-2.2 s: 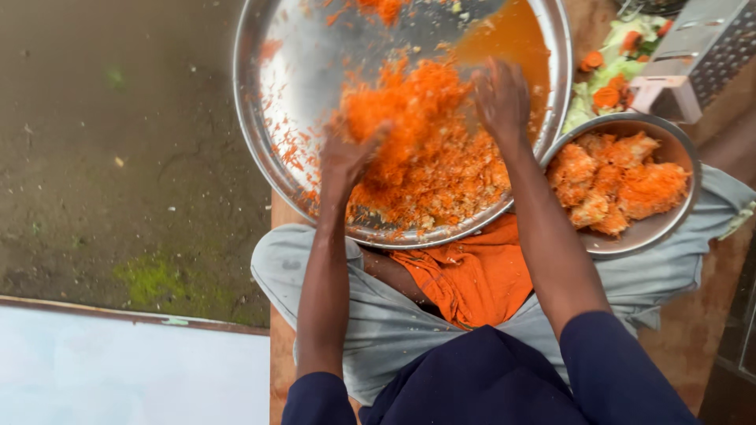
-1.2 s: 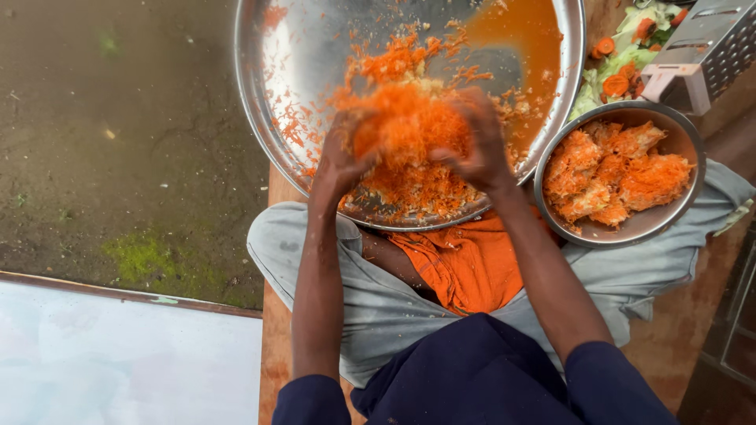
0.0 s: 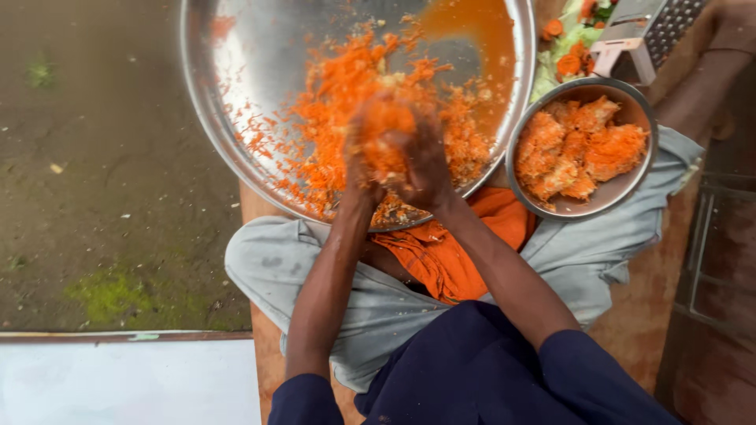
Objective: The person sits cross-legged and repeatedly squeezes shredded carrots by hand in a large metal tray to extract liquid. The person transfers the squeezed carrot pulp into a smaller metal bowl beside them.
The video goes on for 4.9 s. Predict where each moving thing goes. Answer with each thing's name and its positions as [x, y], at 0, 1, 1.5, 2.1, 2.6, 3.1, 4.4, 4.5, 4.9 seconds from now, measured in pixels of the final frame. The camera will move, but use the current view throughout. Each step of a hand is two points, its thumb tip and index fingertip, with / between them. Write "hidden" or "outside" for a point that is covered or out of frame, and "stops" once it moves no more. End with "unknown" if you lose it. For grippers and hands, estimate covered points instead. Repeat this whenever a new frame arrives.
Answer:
handful of shredded carrot: [387, 132] [401, 149] [393, 137] [412, 154] [404, 142] [401, 145] [402, 134] [402, 131] [410, 131]
left hand: [359, 109]/[387, 98] [390, 121]/[410, 106] [388, 113]/[407, 97] [406, 134]/[422, 132] [391, 130]/[417, 110] [385, 118]/[412, 102] [373, 124]/[403, 97] [374, 117]/[409, 95] [394, 131]/[417, 112]
right hand: [379, 168]/[385, 130] [376, 144]/[395, 141] [379, 135]/[379, 122] [376, 188]/[393, 130] [405, 179]/[436, 116] [402, 146]/[409, 136] [583, 52]/[595, 41] [651, 20]/outside [553, 89]/[562, 62]

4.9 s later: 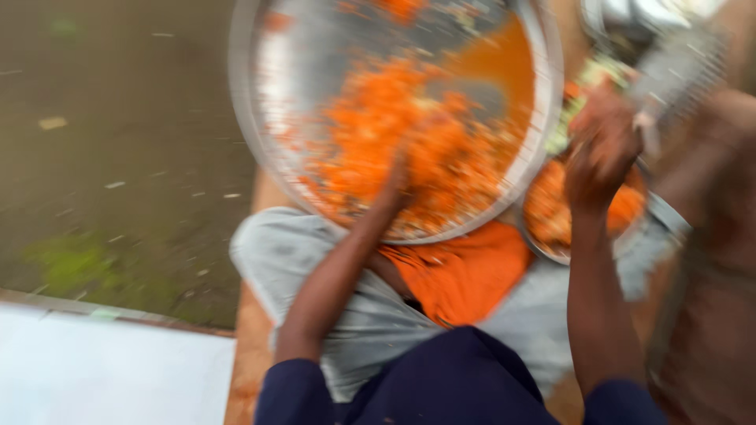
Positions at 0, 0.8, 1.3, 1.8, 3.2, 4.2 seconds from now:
handful of shredded carrot: [435, 144] [426, 168] [416, 173] [411, 173] [459, 182] [434, 204]
left hand: [422, 141]/[443, 129] [425, 129]/[439, 148] [427, 136]/[442, 151] [423, 139]/[442, 153] [471, 197]/[473, 153] [460, 209]/[465, 195]
right hand: [586, 120]/[592, 100] [421, 169]/[423, 147] [402, 188]/[417, 156] [407, 166]/[412, 146] [499, 142]/[453, 126] [410, 189]/[402, 184]

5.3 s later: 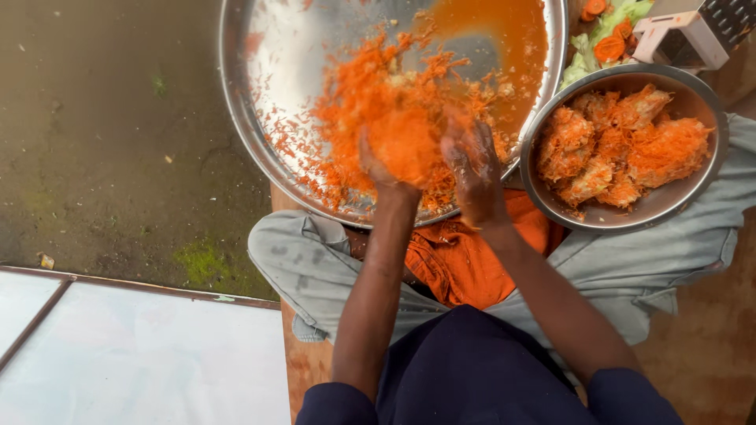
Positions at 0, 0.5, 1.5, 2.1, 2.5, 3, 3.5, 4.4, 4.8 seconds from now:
handful of shredded carrot: [405, 144] [434, 182] [451, 198] [445, 194] [432, 163] [430, 160] [414, 165] [438, 153] [435, 149]
left hand: [360, 127]/[388, 103] [453, 179]/[455, 146] [488, 193]/[482, 183] [472, 182]/[474, 170] [406, 143]/[415, 127] [408, 139]/[433, 122] [393, 128]/[437, 117] [453, 139]/[460, 123] [453, 148]/[448, 121]
right hand: [453, 149]/[449, 117] [445, 140]/[419, 133] [399, 187]/[398, 188] [403, 190]/[406, 173] [453, 154]/[442, 136] [410, 162]/[435, 136] [384, 180]/[400, 145] [400, 155]/[410, 144] [415, 149]/[418, 132]

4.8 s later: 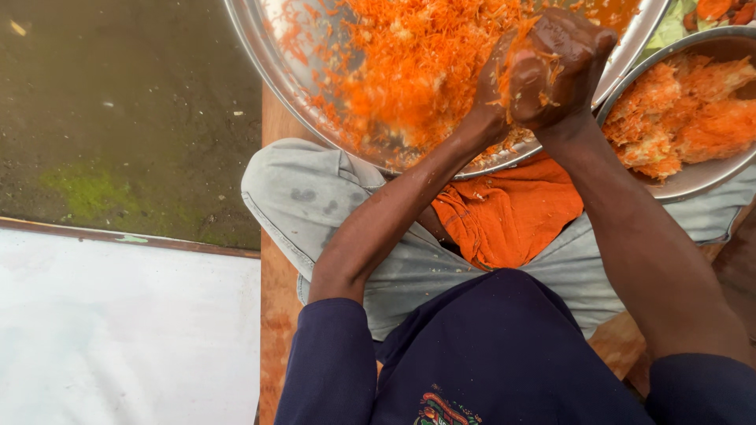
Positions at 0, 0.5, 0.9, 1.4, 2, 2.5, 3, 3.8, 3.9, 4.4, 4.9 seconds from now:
handful of shredded carrot: [526, 68] [532, 65] [668, 110] [716, 80] stops
left hand: [531, 72]/[520, 37] [524, 42]/[532, 28] [645, 67]/[654, 101] [670, 124]/[714, 92] outside outside outside [422, 21]/outside outside outside outside
right hand: [531, 60]/[548, 36] [552, 48]/[561, 33] [740, 93]/[733, 67] outside outside outside outside [508, 70]/[511, 24] [546, 18]/outside outside outside

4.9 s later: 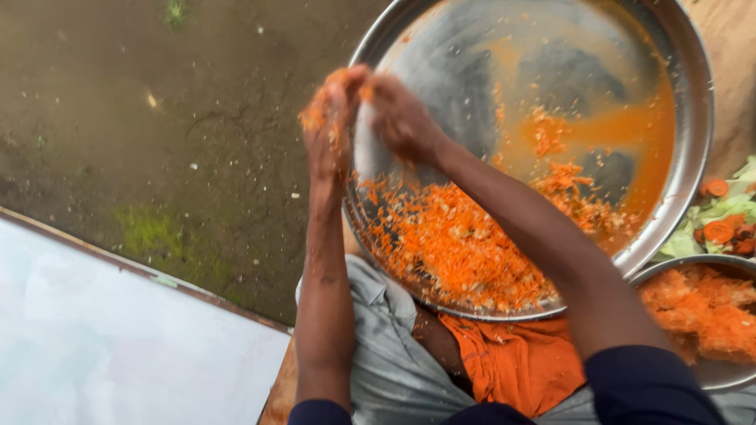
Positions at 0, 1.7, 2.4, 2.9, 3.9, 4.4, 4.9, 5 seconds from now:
handful of shredded carrot: hidden [527, 251] [535, 212] [518, 216] [551, 181] [495, 193] [493, 189] [495, 182]
right hand: [373, 115]/[365, 90] [552, 273]/[536, 257] [558, 217]/[552, 204] [544, 239]/[545, 195] [579, 172]/[557, 158] [491, 205]/[504, 190] [478, 235]/[507, 172] [492, 220]/[505, 162]

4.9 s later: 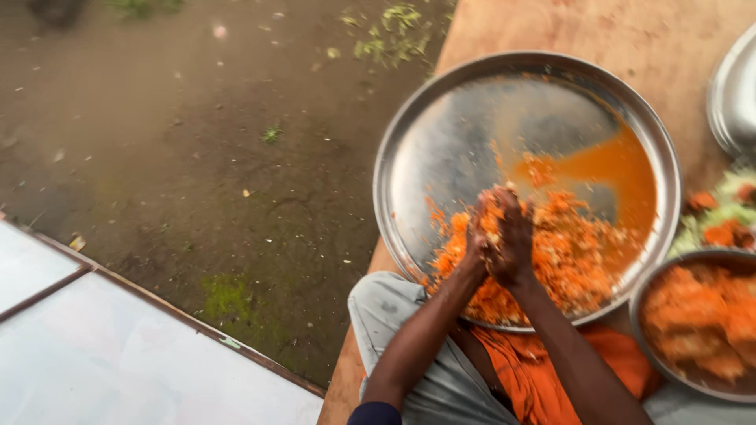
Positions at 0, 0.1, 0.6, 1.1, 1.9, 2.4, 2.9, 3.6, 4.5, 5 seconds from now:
handful of shredded carrot: [494, 218] [495, 215] [476, 213] [486, 221] [511, 223] [509, 237] [508, 236] [513, 232] [566, 223] [498, 240]
left hand: [485, 212]/[501, 200] [486, 217]/[499, 201] [458, 189]/[478, 196] [470, 194]/[496, 204] [493, 203]/[523, 212] [491, 204]/[524, 213] [489, 200]/[526, 208] [494, 209]/[533, 218] [499, 210]/[527, 223] [480, 202]/[518, 221]
right hand: [481, 238]/[494, 194] [492, 232]/[496, 193] [560, 232]/[559, 222] [563, 217]/[553, 233] [524, 229]/[518, 212] [495, 233]/[509, 231] [492, 221]/[506, 233] [490, 269]/[495, 230] [591, 205]/[566, 196] [477, 254]/[491, 222]

